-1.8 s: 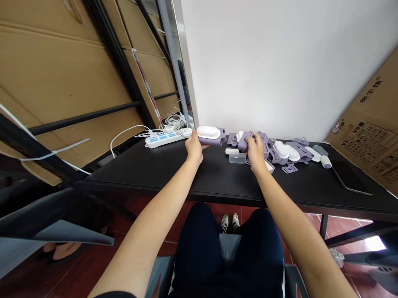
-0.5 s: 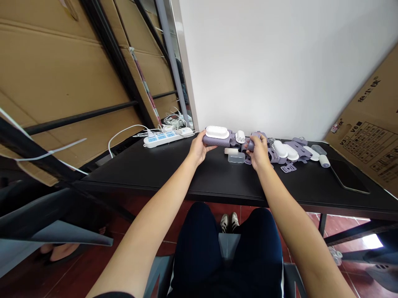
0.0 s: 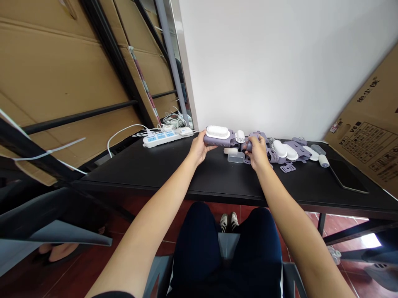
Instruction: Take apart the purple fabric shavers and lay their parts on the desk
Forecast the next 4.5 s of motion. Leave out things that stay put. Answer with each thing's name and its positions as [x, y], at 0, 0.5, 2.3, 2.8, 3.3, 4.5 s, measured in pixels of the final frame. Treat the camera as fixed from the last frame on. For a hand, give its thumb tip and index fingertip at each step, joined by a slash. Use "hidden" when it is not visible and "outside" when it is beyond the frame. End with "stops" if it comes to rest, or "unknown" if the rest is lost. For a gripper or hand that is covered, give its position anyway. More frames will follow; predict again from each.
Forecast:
purple fabric shaver with white oval head: [218, 137] [219, 138] [224, 142] stops
flat purple shaver cover: [248, 145] [245, 143] [246, 156] [245, 157] [246, 162] [248, 162]
left hand: [205, 130]/[211, 131] [207, 132]/[212, 133] [213, 134]/[219, 136] [223, 141]/[222, 138] [222, 143]/[223, 141] [221, 141]/[222, 142]
right hand: [248, 137]/[253, 135] [238, 145]/[242, 138] [241, 143]/[239, 141] [239, 145]/[237, 148] [236, 151]/[232, 148] [239, 150]/[238, 150]

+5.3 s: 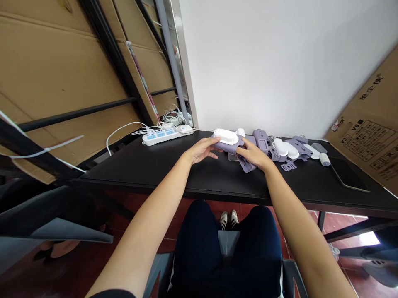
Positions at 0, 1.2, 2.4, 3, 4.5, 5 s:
purple fabric shaver with white oval head: [226, 141] [223, 139] [226, 139] [223, 139] [206, 139] [205, 138]
flat purple shaver cover: [246, 163] [248, 164] [248, 162] [247, 163] [251, 154] [250, 155]
left hand: [221, 139]/[224, 142] [216, 134]/[220, 136] [217, 136]/[223, 141] [213, 134]/[219, 138] [202, 138]/[194, 141] [218, 133]/[225, 128]
right hand: [235, 150]/[230, 143] [236, 151]/[230, 144] [239, 147]/[233, 140] [235, 147]/[232, 145] [247, 134]/[248, 137] [251, 135]/[249, 138]

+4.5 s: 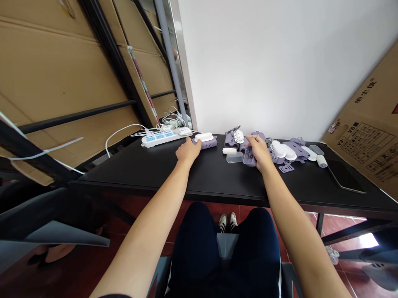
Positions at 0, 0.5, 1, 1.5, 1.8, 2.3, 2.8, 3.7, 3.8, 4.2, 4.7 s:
small purple shaver housing piece: [231, 135] [231, 135] [222, 144] hidden hidden hidden [223, 149] [236, 153] [234, 151] [227, 147] [227, 145]
metal coil spring: hidden hidden hidden hidden hidden hidden hidden [256, 133] [256, 131] [248, 148] [245, 151]
flat purple shaver cover: [249, 156] [248, 157] [246, 163] hidden hidden hidden hidden hidden hidden hidden hidden
left hand: [201, 140]/[193, 143] [217, 136]/[224, 130] [223, 139]/[227, 137] [227, 140]/[229, 144] [228, 142]/[230, 145] [228, 140]/[230, 145] [224, 137]/[227, 144] [236, 155]/[235, 147] [235, 155]/[233, 146] [231, 153]/[232, 141] [230, 150]/[230, 139]
right hand: [246, 136]/[247, 139] [249, 137]/[248, 140] [241, 141]/[239, 146] [238, 147]/[238, 148] [224, 155]/[226, 149] [225, 153]/[223, 150] [228, 151]/[227, 141] [253, 126]/[257, 133] [251, 127]/[254, 133] [231, 146]/[234, 147] [231, 146]/[231, 147]

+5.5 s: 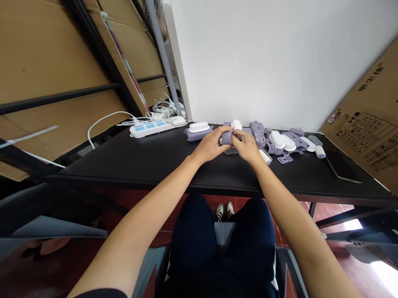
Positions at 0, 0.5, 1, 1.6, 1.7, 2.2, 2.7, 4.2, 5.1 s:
small purple shaver housing piece: [226, 138] [225, 134] [228, 139] [228, 135] [228, 135] [210, 126] [213, 136] [214, 140] [214, 140]
left hand: [230, 145]/[232, 131] [231, 143]/[229, 133] [231, 146]/[231, 135] [234, 144]/[232, 132] [234, 143]/[231, 132] [222, 132]/[218, 126] [217, 132]/[213, 126] [192, 122]/[193, 120] [205, 134]/[195, 127]
right hand: [230, 136]/[229, 140] [226, 137]/[234, 146] [226, 140]/[232, 148] [224, 138]/[237, 144] [224, 138]/[238, 144] [234, 132]/[237, 138] unknown

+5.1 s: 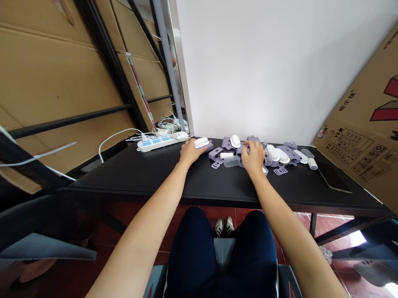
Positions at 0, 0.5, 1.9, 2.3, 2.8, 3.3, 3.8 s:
purple fabric shaver with white oval head: [201, 145] [202, 139] [231, 145] [231, 145] [231, 145] [224, 144] [217, 147]
left hand: [206, 148]/[197, 141] [208, 142]/[198, 135] [230, 153]/[224, 142] [230, 154]/[224, 142] [230, 155]/[224, 137] [239, 160]/[227, 130] [240, 161]/[227, 135]
right hand: [247, 148]/[243, 145] [245, 148]/[241, 145] [233, 146]/[237, 136] [233, 146]/[236, 136] [238, 142]/[239, 137] [240, 138]/[232, 144] [236, 140]/[222, 143]

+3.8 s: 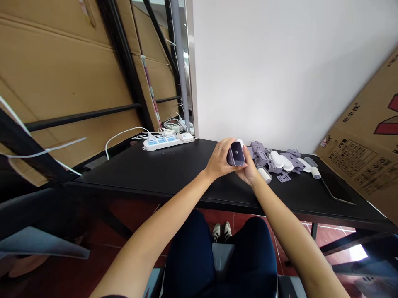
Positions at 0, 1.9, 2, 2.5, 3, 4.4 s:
purple fabric shaver with white oval head: [236, 153] [242, 171] [242, 170] [240, 175] [240, 173] [229, 161]
left hand: [245, 166]/[235, 140] [246, 182]/[249, 162] [247, 181]/[248, 160] [245, 186]/[248, 166] [247, 185]/[249, 163] [237, 149]/[235, 149]
right hand: [243, 145]/[228, 147] [239, 148]/[233, 156] [241, 148]/[232, 153] [236, 148]/[229, 161] unknown

